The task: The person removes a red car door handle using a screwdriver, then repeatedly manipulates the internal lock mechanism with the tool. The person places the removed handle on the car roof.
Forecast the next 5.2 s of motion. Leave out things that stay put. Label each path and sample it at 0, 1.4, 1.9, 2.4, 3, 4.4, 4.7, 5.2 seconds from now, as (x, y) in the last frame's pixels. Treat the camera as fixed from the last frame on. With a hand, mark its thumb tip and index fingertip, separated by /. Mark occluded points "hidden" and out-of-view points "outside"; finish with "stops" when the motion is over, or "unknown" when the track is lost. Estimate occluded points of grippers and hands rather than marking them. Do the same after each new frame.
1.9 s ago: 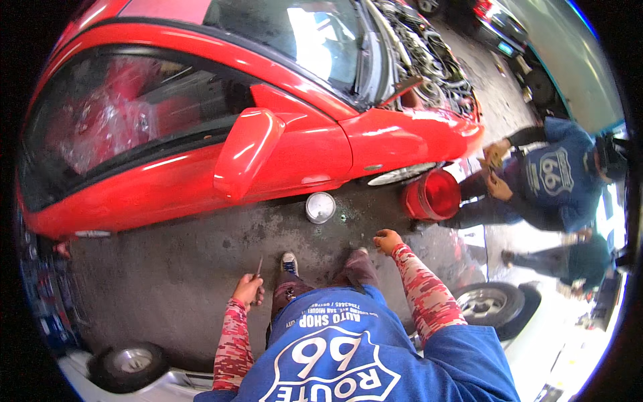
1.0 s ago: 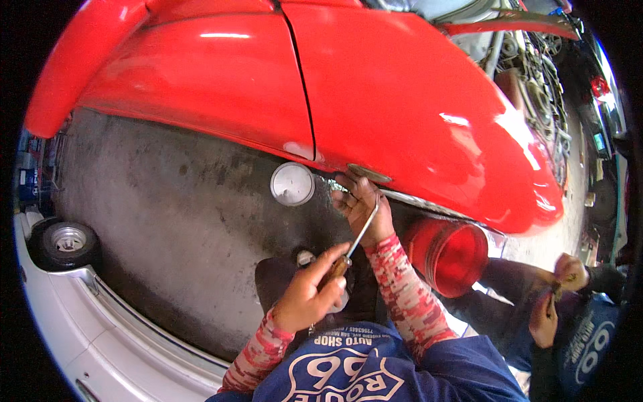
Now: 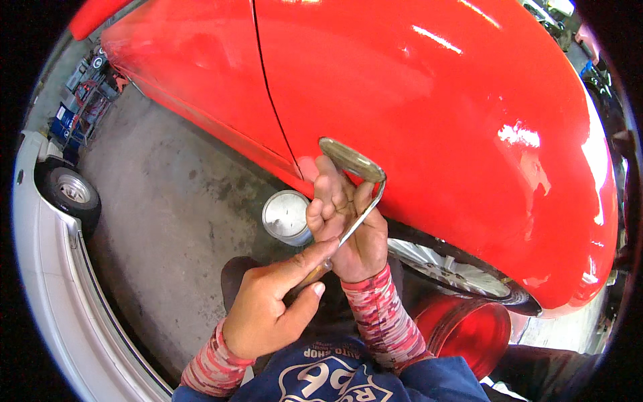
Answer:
forked pry tool with brown handle: (342, 240) (365, 250) (387, 254) (377, 254) (368, 251) (281, 257) (321, 257) (227, 209)
oval clear side marker lens: (352, 160) (352, 160) (352, 160) (352, 160) (349, 160) hidden hidden (228, 193)
left hand: (316, 288)/(330, 243) (360, 293)/(358, 246) (394, 301)/(375, 249) (377, 301)/(370, 246) (365, 293)/(362, 243) (269, 290)/(282, 266) (314, 288)/(316, 265) (234, 214)/(239, 221)
right hand: (371, 183)/(336, 156) (384, 186)/(341, 163) (403, 199)/(364, 184) (384, 187)/(343, 164) (371, 188)/(352, 172) (358, 219)/(349, 211) (349, 216)/(341, 204) unknown

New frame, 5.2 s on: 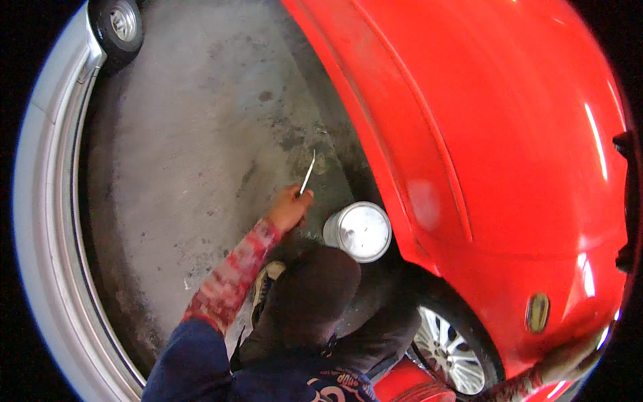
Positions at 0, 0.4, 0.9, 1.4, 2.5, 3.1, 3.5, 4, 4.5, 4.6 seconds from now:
forked pry tool with brown handle: (306, 179) (328, 136) (309, 143) (370, 204) (493, 311) (489, 310) (510, 301) (503, 303) (509, 301) (519, 296)
oval clear side marker lens: (320, 163) (318, 132) (332, 166) (353, 220) (375, 241) stops
left hand: (311, 192)/(309, 201) (319, 148)/(317, 147) (314, 154)/(308, 152) (355, 232)/(346, 226) (459, 339)/(494, 302) (462, 343)/(484, 306) (478, 327)/(511, 296) (467, 333)/(504, 303) (472, 333)/(513, 303) (482, 326)/(525, 295)

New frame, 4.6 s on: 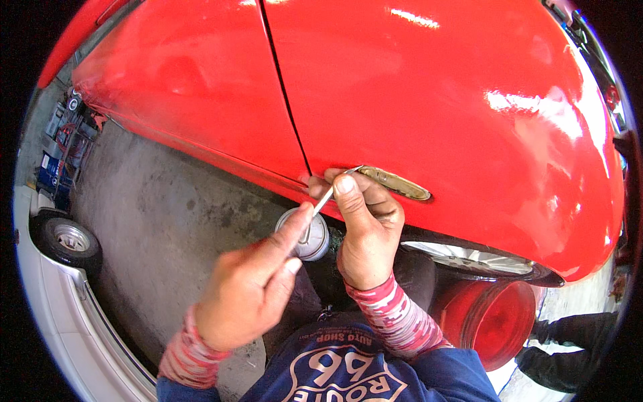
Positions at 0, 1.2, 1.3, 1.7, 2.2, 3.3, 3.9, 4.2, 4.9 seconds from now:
forked pry tool with brown handle: (318, 206) (303, 192) (309, 195) (318, 194) (336, 188) (318, 175) (353, 197) (345, 194) (329, 260)
oval side marker lamp housing with wired socket: (395, 183) (395, 186) (377, 180) hidden hidden hidden (384, 234) (398, 250) (402, 260)
left hand: (294, 262)/(310, 203) (259, 236)/(298, 188) (260, 244)/(298, 193) (282, 210)/(315, 195) (308, 202)/(296, 194) (352, 206)/(344, 195) (384, 227)/(387, 216) (379, 240)/(374, 228) (336, 297)/(340, 275)
right hand: (344, 179)/(326, 175) (363, 205)/(377, 189) (377, 202)/(381, 180) (412, 202)/(404, 180) (400, 211)/(409, 191) (366, 194)/(363, 185) (397, 266)/(392, 262) (429, 249)/(420, 236) (431, 242)/(390, 220)

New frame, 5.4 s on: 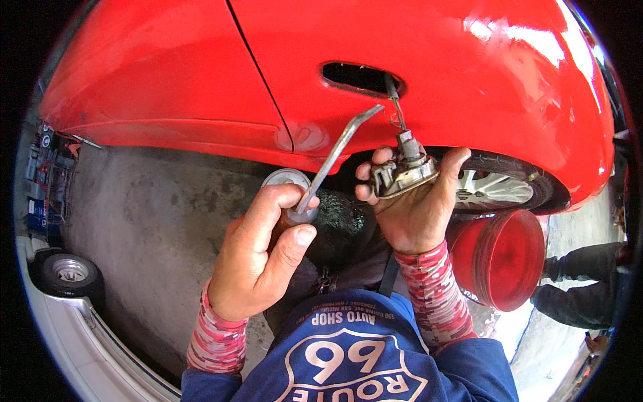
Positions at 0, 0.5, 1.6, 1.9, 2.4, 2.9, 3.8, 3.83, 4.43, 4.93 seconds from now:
forked pry tool with brown handle: (321, 176) (385, 102) (382, 104) (390, 111) (299, 200) (307, 224) (312, 212) stops
oval side marker lamp housing with wired socket: (404, 175) (404, 173) (397, 185) (393, 186) (378, 183) (383, 173) (382, 197) (381, 197) (373, 193) (369, 192)
left hand: (312, 224)/(308, 201) (392, 147)/(378, 139) (374, 147)/(379, 122) (373, 149)/(375, 110) (282, 248)/(274, 216) (271, 264)/(275, 225) (280, 256)/(289, 211) (279, 258)/(289, 213) (278, 253)/(293, 205) (279, 252)/(296, 205)
right hand: (463, 150)/(404, 140) (368, 171)/(415, 149) (383, 177)/(412, 160) (362, 187)/(406, 162) (389, 181)/(388, 139) (367, 180)/(369, 135) (404, 167)/(355, 156) (403, 169)/(355, 159) (393, 164)/(357, 147) (383, 169)/(361, 148)

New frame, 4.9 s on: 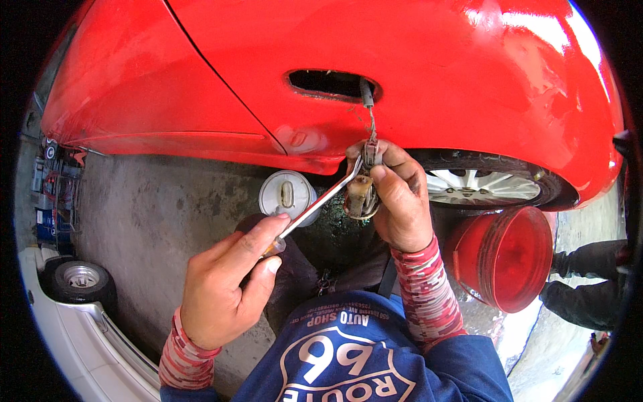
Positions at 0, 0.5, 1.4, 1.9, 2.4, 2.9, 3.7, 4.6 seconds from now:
forked pry tool with brown handle: (303, 216) (302, 213) (308, 216) (313, 213) (316, 204) (322, 199) (318, 214) (327, 208)
oval side marker lamp housing with wired socket: (362, 196) (361, 196) (377, 199) (380, 198) (385, 198) (378, 197) (368, 183) (367, 175)
left hand: (269, 261)/(282, 214) (269, 258)/(282, 211) (269, 262)/(285, 212) (263, 255)/(289, 211) (262, 240)/(290, 200) (270, 235)/(296, 196) (292, 254)/(307, 203) (309, 245)/(327, 183)
right hand: (375, 170)/(351, 149) (375, 166)/(352, 149) (395, 169)/(353, 157) (398, 167)/(354, 163) (398, 164)/(354, 168) (387, 164)/(357, 161) (382, 163)/(367, 142) (376, 165)/(369, 142)

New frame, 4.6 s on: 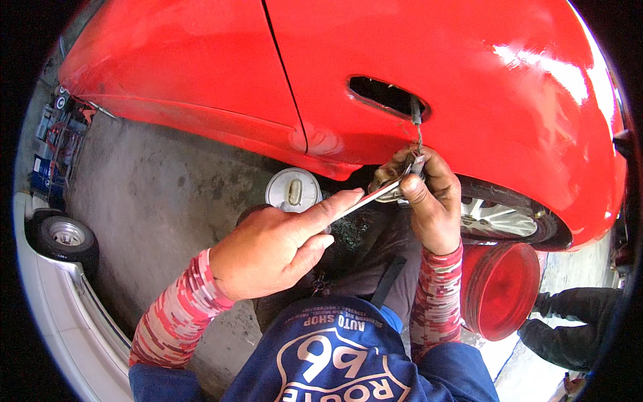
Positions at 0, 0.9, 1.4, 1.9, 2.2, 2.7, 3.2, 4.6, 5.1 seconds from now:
forked pry tool with brown handle: (352, 209) (317, 227) (342, 220) (353, 195) (356, 191) (460, 187) (470, 162) (476, 183) (472, 191)
oval side marker lamp housing with wired socket: (392, 185) (411, 206) (411, 206) (410, 204) (422, 204) (437, 212) (470, 200) (459, 221) (454, 237)
left hand: (326, 242)/(357, 186) (279, 274)/(287, 239) (300, 253)/(326, 208) (286, 234)/(327, 189) (323, 217)/(333, 183) (401, 183)/(414, 161) (420, 171)/(417, 175) (430, 188)/(416, 182) (422, 198)/(418, 188)
right hand: (403, 177)/(398, 155) (432, 180)/(389, 172) (428, 226)/(385, 179) (387, 220)/(392, 167) (399, 220)/(394, 173) (413, 228)/(430, 183) (474, 218)/(444, 168) (419, 216)/(460, 187) (422, 221)/(453, 194)

